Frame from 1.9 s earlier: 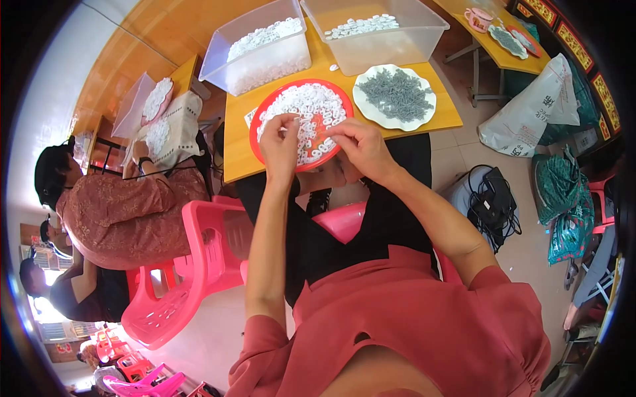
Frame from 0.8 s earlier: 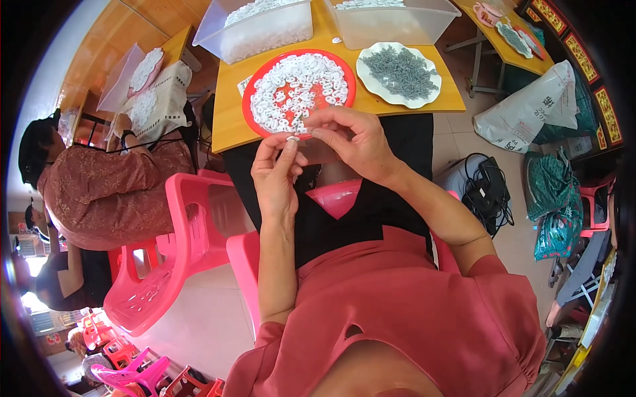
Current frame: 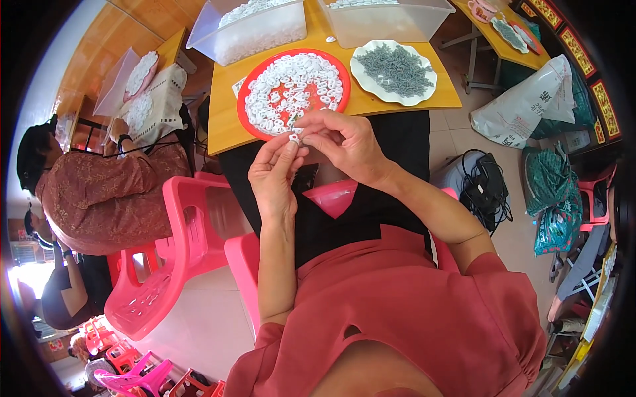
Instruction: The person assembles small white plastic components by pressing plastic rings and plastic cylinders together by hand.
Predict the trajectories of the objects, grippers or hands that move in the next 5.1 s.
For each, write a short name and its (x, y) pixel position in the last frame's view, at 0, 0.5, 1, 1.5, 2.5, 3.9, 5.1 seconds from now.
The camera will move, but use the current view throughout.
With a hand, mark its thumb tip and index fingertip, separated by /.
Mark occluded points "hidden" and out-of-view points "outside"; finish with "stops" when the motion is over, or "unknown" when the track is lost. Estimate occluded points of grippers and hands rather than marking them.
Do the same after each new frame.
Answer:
small white plastic ring piece: (294, 138) (295, 138) (296, 139) (297, 140) (301, 144) (257, 158) (267, 160)
small grey pin: (301, 140) (302, 139) (302, 140) (303, 141) (305, 143) (262, 155) (272, 158)
left hand: (293, 151)/(290, 141) (294, 151)/(295, 146) (296, 150)/(295, 145) (297, 151)/(296, 145) (305, 157)/(304, 150) (261, 169)/(261, 165) (272, 170)/(269, 168)
right hand: (311, 146)/(303, 133) (312, 142)/(306, 127) (313, 143)/(305, 130) (315, 144)/(307, 132) (314, 147)/(325, 137) (273, 123)/(268, 119) (282, 156)/(274, 151)

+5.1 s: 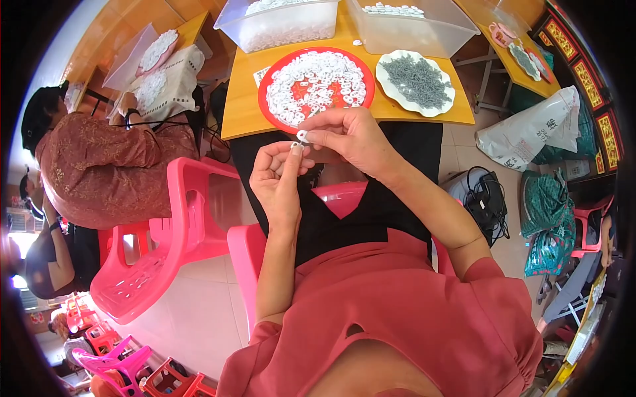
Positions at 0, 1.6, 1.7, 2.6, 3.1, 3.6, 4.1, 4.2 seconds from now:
small white plastic ring piece: (295, 146) (300, 149) (306, 151) (302, 159) (297, 152) (304, 144) stops
small white plastic ring piece: (302, 135) (301, 142) (303, 144) (300, 154) (296, 149) (303, 139) stops
left hand: (299, 156)/(296, 154) (300, 156)/(305, 137) (300, 156)/(307, 138) (283, 166)/(313, 147) (285, 161)/(307, 144) (302, 157)/(307, 134) stops
right hand: (313, 143)/(304, 137) (312, 148)/(308, 163) (312, 148)/(308, 164) (306, 179)/(315, 156) (304, 174)/(311, 162) (319, 141)/(298, 148) (319, 143)/(298, 160) (322, 141)/(300, 159)

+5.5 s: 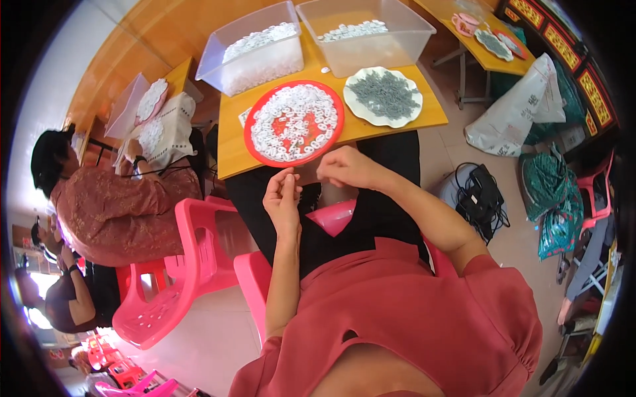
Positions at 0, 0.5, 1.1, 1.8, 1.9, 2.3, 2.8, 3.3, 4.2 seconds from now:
left hand: (290, 183)/(294, 178) (311, 143)/(311, 139) (325, 159)/(322, 142) (314, 147)/(313, 144) (313, 131)/(310, 129) (314, 136)/(312, 133) (301, 147)/(299, 142) (304, 174)/(303, 166) (314, 175)/(311, 168)
right hand: (324, 175)/(325, 184) (329, 193)/(331, 193) (339, 163)/(336, 155) (333, 170)/(332, 169) (332, 171)/(330, 170) (324, 173)/(323, 171) (326, 165)/(322, 165) (320, 168)/(314, 167) (324, 169)/(321, 167)

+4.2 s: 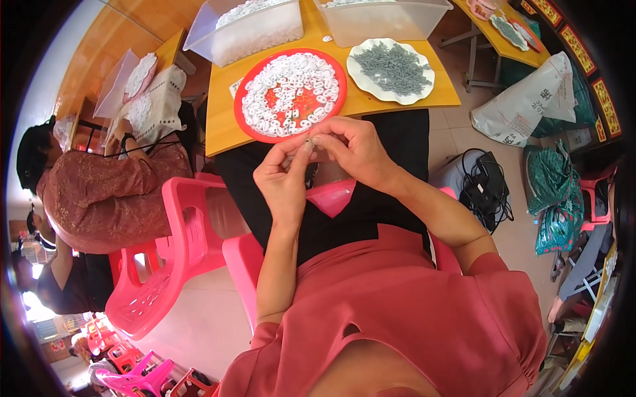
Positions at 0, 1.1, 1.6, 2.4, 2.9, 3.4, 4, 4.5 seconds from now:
small white plastic ring piece: (309, 141) hidden (286, 165) (290, 161) (284, 157) (252, 159) (262, 162) (262, 158)
small grey pin: (313, 141) hidden (290, 160) (294, 156) (288, 154) (256, 156) (265, 160) (266, 157)
small white plastic ring piece: hidden hidden hidden hidden (272, 101) (263, 143) stops
left hand: (308, 154)/(305, 145) (286, 167)/(285, 162) (288, 174)/(288, 167) (292, 169)/(292, 162) (286, 165)/(286, 160) (252, 171)/(250, 165) (263, 170)/(261, 165) (261, 168)/(260, 162)
right hand: (321, 146)/(318, 144) (300, 140)/(294, 138) (300, 110)/(280, 108) (297, 91)/(288, 86) (280, 109)/(278, 104) (273, 149)/(266, 142) (272, 153)/(265, 147) (273, 148)/(267, 146)

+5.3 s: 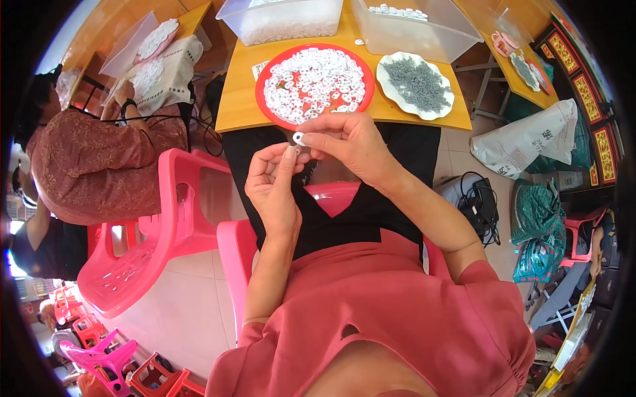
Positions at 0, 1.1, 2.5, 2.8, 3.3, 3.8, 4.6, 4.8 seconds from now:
small white plastic ring piece: (296, 150) (295, 157) (300, 156) (299, 155) (297, 151) (297, 165) stops
small white plastic ring piece: (299, 138) (298, 150) (299, 150) (298, 152) (297, 149) (294, 157) stops
left hand: (292, 159)/(288, 153) (297, 165)/(303, 144) (288, 164)/(301, 143) (293, 164)/(303, 143) (290, 160)/(302, 145) (285, 170)/(298, 146) (292, 172)/(302, 150) (292, 174)/(300, 150)
right hand: (310, 148)/(300, 141) (311, 156)/(310, 142) (308, 169)/(313, 158) (306, 180)/(308, 167) (311, 153)/(309, 169) (309, 156)/(310, 177) (309, 165)/(300, 171) (309, 166)/(298, 172)

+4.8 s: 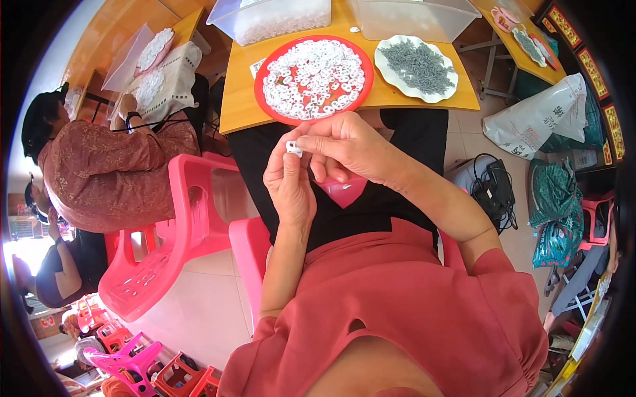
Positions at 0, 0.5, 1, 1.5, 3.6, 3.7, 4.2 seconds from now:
small white plastic ring piece: (295, 151) (288, 156) (296, 165) (297, 164) hidden hidden hidden
small white plastic ring piece: (292, 146) (289, 150) (294, 159) (295, 160) hidden hidden hidden
left hand: (289, 160)/(296, 137) (282, 167)/(289, 143) (287, 172)/(303, 144) (286, 175)/(305, 152) (270, 152)/(281, 142) (267, 153)/(277, 141) unknown
right hand: (303, 150)/(294, 158) (303, 170)/(295, 163) (304, 179)/(309, 157) (301, 185)/(308, 161) (341, 78)/(342, 78) (330, 101)/(330, 98) (325, 107)/(326, 105)

